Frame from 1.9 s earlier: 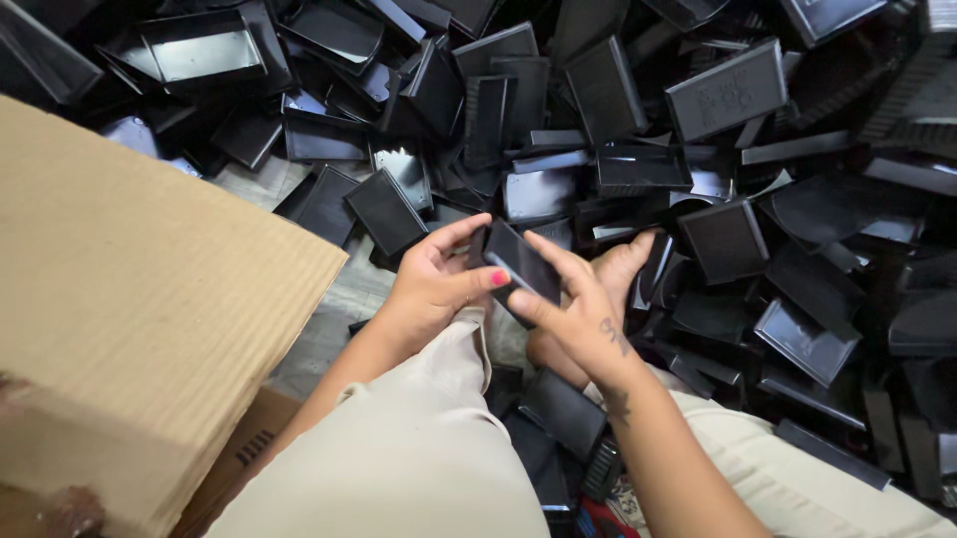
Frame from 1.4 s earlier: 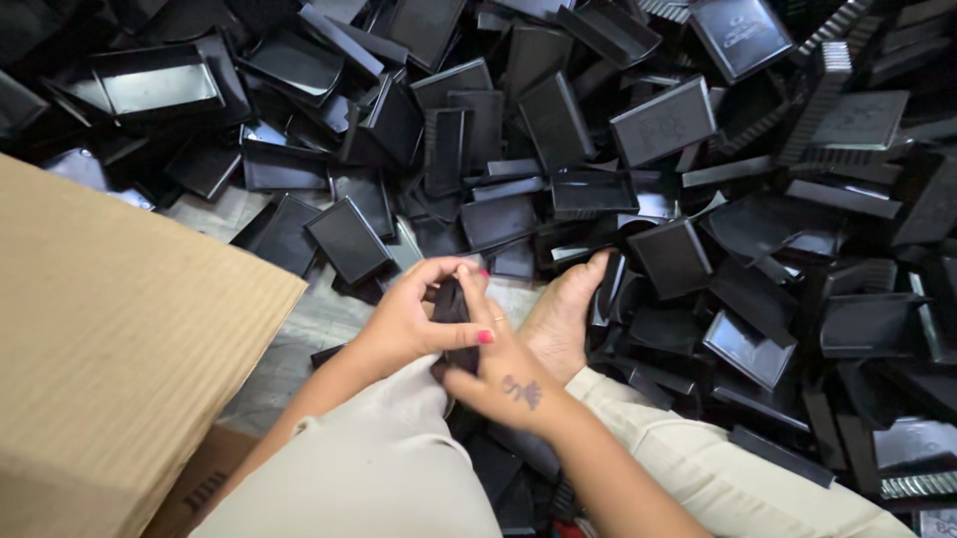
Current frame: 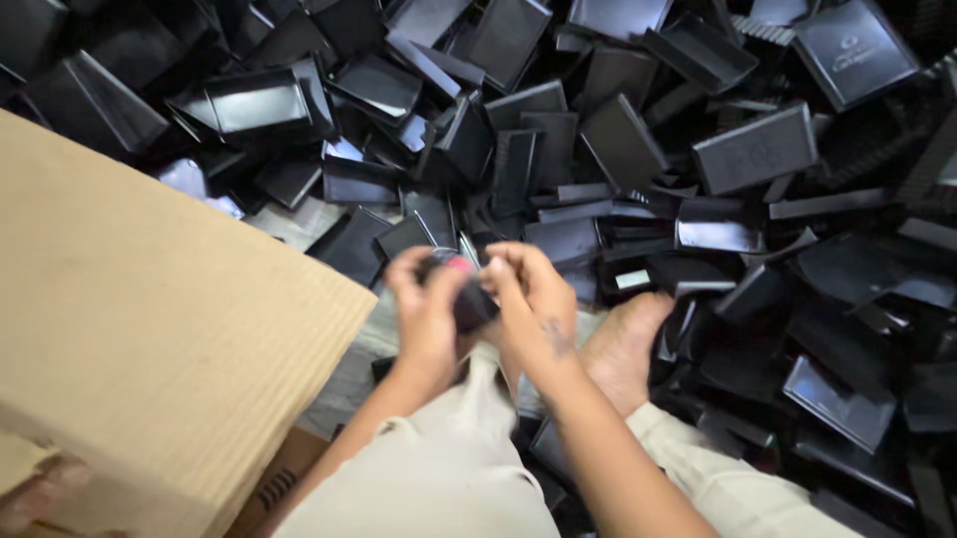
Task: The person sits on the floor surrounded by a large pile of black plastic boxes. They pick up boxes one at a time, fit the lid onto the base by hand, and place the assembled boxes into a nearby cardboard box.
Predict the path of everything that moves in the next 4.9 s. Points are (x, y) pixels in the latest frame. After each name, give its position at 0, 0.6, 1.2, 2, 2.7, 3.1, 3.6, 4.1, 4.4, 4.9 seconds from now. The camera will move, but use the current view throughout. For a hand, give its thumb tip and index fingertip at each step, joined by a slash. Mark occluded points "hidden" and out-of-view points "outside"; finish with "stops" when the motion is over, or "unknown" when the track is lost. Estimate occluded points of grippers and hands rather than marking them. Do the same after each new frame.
ribbed black box base: (461, 294) (480, 309) hidden hidden hidden hidden (473, 326) (567, 440) stops
black plastic box lid: (471, 294) (490, 309) hidden hidden hidden hidden (482, 330) (569, 435) stops
embossed black box lid: (755, 148) (755, 148) (755, 148) (755, 148) (755, 148) (755, 148) (755, 148) (755, 148) (754, 132) (483, 305)
left hand: (449, 273)/(419, 248) (458, 275)/(468, 252) (601, 328)/(622, 298) (693, 377)/(710, 323) (680, 394)/(702, 329) (678, 402)/(703, 329) (525, 384)/(559, 304) (509, 366)/(533, 308) (520, 362)/(536, 318) (487, 347)/(519, 284)
right hand: (485, 279)/(489, 258) (502, 353)/(494, 277) (506, 286)/(528, 239) outside outside outside (494, 416)/(510, 364) (608, 461)/(615, 410) (722, 242)/(698, 184) (522, 329)/(536, 333)

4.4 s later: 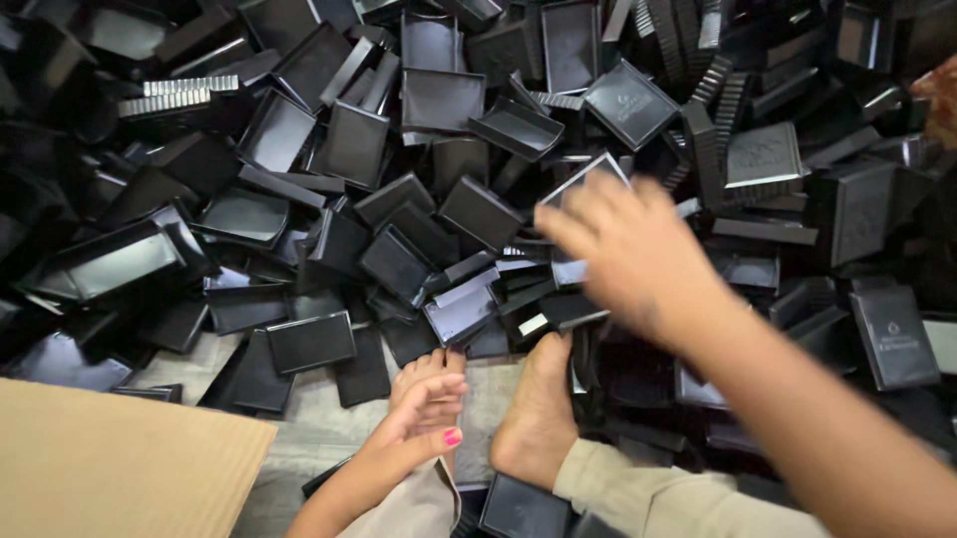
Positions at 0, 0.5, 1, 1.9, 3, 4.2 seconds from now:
embossed black box lid: (583, 182) (397, 396) (403, 389) (419, 410) hidden hidden
black plastic box half: (589, 265) (589, 265) (575, 254) (429, 408) hidden hidden
black plastic box half: hidden hidden hidden hidden (409, 302) (434, 364)
black plastic box half: hidden hidden hidden hidden (446, 256) (451, 360)
left hand: (454, 437)/(461, 386) (401, 441)/(426, 365) (347, 357)/(401, 341) (394, 368)/(428, 354) (412, 346)/(389, 325) (432, 325)/(434, 300)
right hand: (589, 278)/(552, 236) (442, 406)/(460, 404) (551, 329)/(569, 287) (429, 430)/(426, 359) (474, 270)/(459, 240) (459, 410)/(458, 339)

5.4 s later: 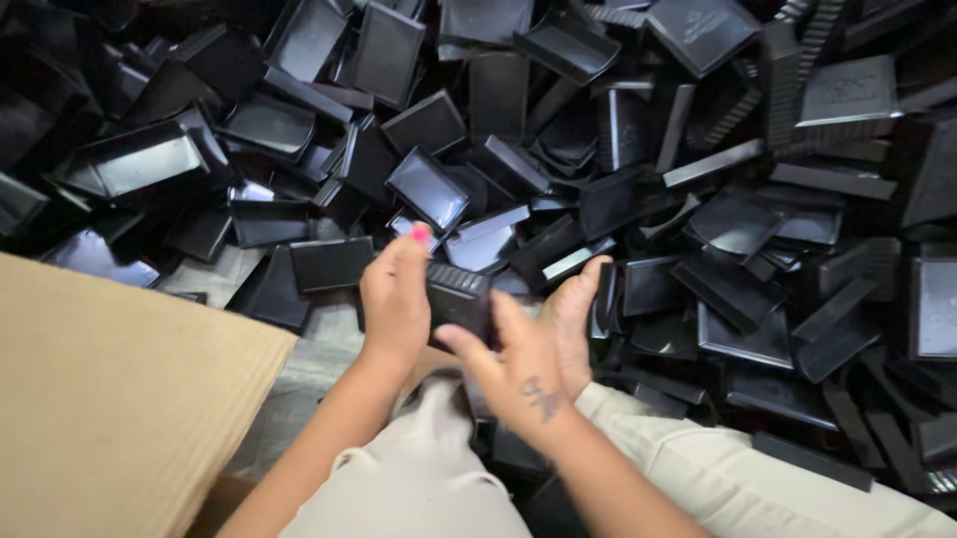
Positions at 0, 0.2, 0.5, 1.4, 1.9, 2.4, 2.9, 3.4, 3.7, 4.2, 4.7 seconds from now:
black plastic box lid: hidden hidden hidden (610, 226) (579, 246) hidden hidden hidden hidden hidden hidden
ribbed black plastic box: hidden hidden hidden hidden hidden hidden (575, 218) (542, 332) (534, 353) (537, 344) (537, 344)
black plastic box half: hidden hidden hidden hidden hidden hidden hidden hidden (718, 208) (622, 275) (621, 234)
ribbed black box base: hidden hidden hidden hidden hidden hidden hidden hidden hidden (568, 274) (597, 232)
left hand: (416, 237)/(431, 269) (440, 227)/(444, 239) (531, 177)/(521, 174) (533, 154)/(573, 177) (566, 185)/(571, 175) (621, 370)/(587, 259) (555, 179)/(571, 174) (562, 332)/(541, 248) (543, 331)/(527, 307) (560, 327)/(573, 252) (601, 258)/(593, 177)
right hand: (443, 341)/(469, 284) (592, 452)/(572, 398) (718, 279)/(740, 229) (660, 220)/(655, 182) (568, 286)/(603, 209) (733, 164)/(751, 134) (564, 263)/(562, 271) (648, 135)/(676, 132) (675, 233)/(719, 203) (600, 308)/(629, 247) (625, 261)/(651, 198)

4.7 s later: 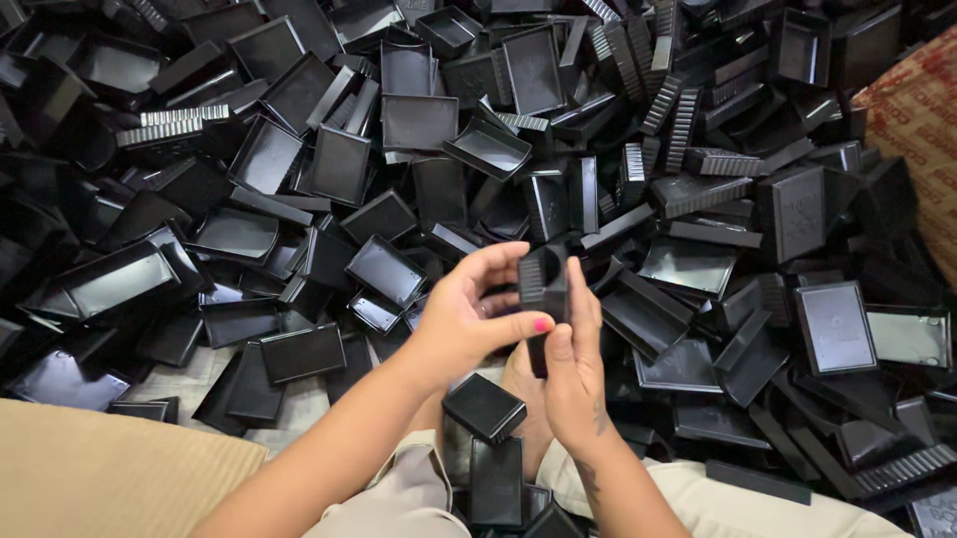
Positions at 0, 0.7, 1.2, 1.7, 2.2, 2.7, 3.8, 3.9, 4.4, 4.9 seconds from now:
black plastic box half: (555, 299) (492, 345) (495, 366) (500, 376) (556, 363) (537, 386) hidden hidden hidden hidden
ribbed black box base: (534, 299) (483, 337) (489, 362) (494, 372) (527, 349) (518, 382) hidden hidden hidden hidden
black plastic box lid: hidden hidden hidden hidden hidden hidden hidden hidden (444, 287) (482, 294)
left hand: (540, 322)/(526, 251) (442, 264)/(476, 299) (480, 282)/(497, 321) (501, 292)/(507, 326) (551, 349)/(561, 337) (554, 369)/(567, 346) (536, 323)/(529, 308) (530, 313)/(524, 296) (437, 250)/(431, 253) (484, 286)/(486, 281)
right hand: (559, 323)/(575, 265) (470, 377)/(489, 337) (450, 392)/(547, 312) (459, 390)/(515, 326) (527, 379)/(552, 312) (543, 409)/(554, 329) (574, 241)/(603, 224) (582, 202)/(609, 184) (532, 217)/(563, 194) (526, 240)/(548, 194)

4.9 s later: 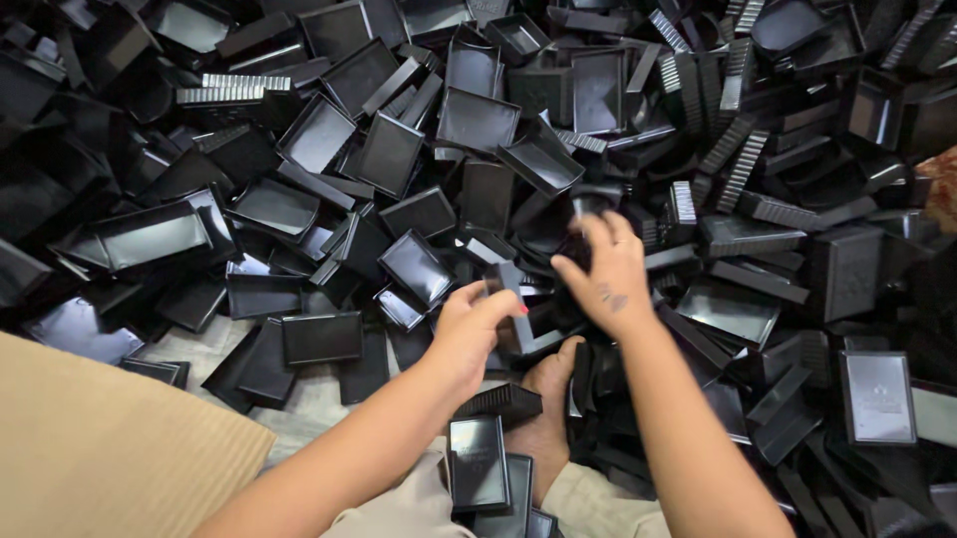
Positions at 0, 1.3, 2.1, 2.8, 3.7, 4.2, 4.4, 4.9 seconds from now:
black plastic box lid: (513, 306) (570, 389) hidden hidden hidden hidden hidden hidden
ribbed black box base: (594, 218) (594, 389) hidden hidden hidden hidden hidden hidden
ribbed black box base: (848, 272) (848, 272) (848, 272) (849, 251) (556, 431) (532, 414) (548, 404) (541, 445)
black plastic box lid: hidden hidden hidden (547, 348) (490, 343) (510, 360) (506, 388) (527, 436)
left hand: (516, 299)/(518, 294) (582, 406)/(587, 366) (539, 358)/(541, 353) (540, 357)/(541, 325) (487, 368)/(481, 349) (514, 370)/(509, 314) (518, 366)/(503, 335) (542, 430)/(532, 391)
right hand: (561, 258)/(590, 215) (598, 425)/(600, 359) (707, 346)/(728, 338) (818, 274)/(898, 242) (552, 431)/(560, 392) (498, 456)/(549, 376) (511, 437)/(566, 363) (544, 424)/(579, 373)

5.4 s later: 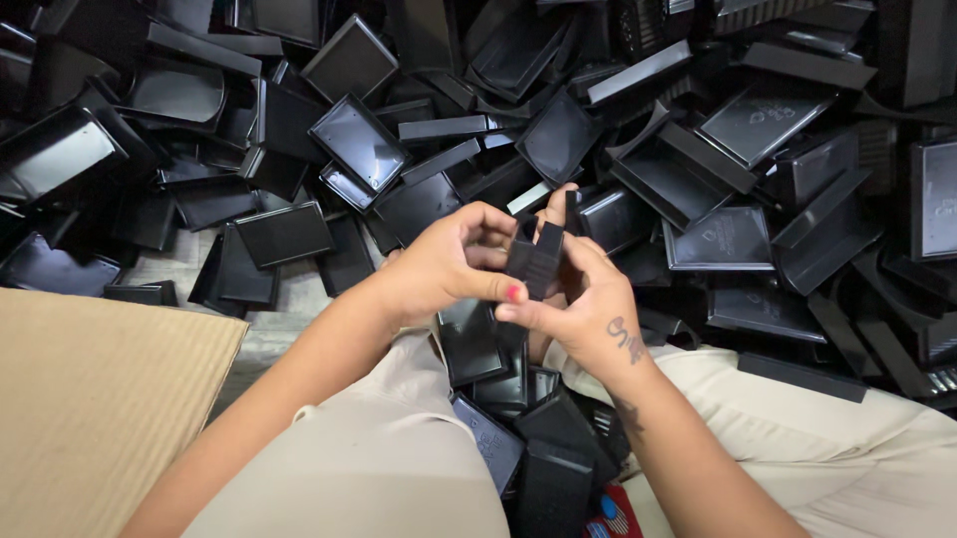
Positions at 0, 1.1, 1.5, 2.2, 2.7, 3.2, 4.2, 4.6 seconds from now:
ribbed black box base: (544, 263) (511, 411) stops
black plastic box lid: (520, 257) (511, 407) stops
black plastic box half: hidden (730, 192) (586, 242) hidden hidden hidden hidden hidden
glossy black box lid: hidden hidden hidden (499, 266) (505, 244) (347, 148) stops
ribbed black box base: hidden hidden hidden hidden hidden hidden (492, 235) (489, 264)
black plastic box lid: hidden hidden hidden hidden hidden hidden (606, 179) (525, 243)
left hand: (519, 289)/(520, 231) (514, 237)/(520, 215) (514, 245)/(519, 219) (488, 243)/(505, 191) (461, 221)/(510, 197) (484, 188)/(506, 190) (481, 156)/(532, 209) (509, 192)/(549, 236)
right hand: (505, 311)/(539, 229) (770, 220)/(795, 189) (799, 196)/(873, 166) (653, 230)/(668, 216) (878, 203)/(941, 48) (872, 174)/(928, 77) (600, 210)/(603, 181) (491, 319)/(549, 174)

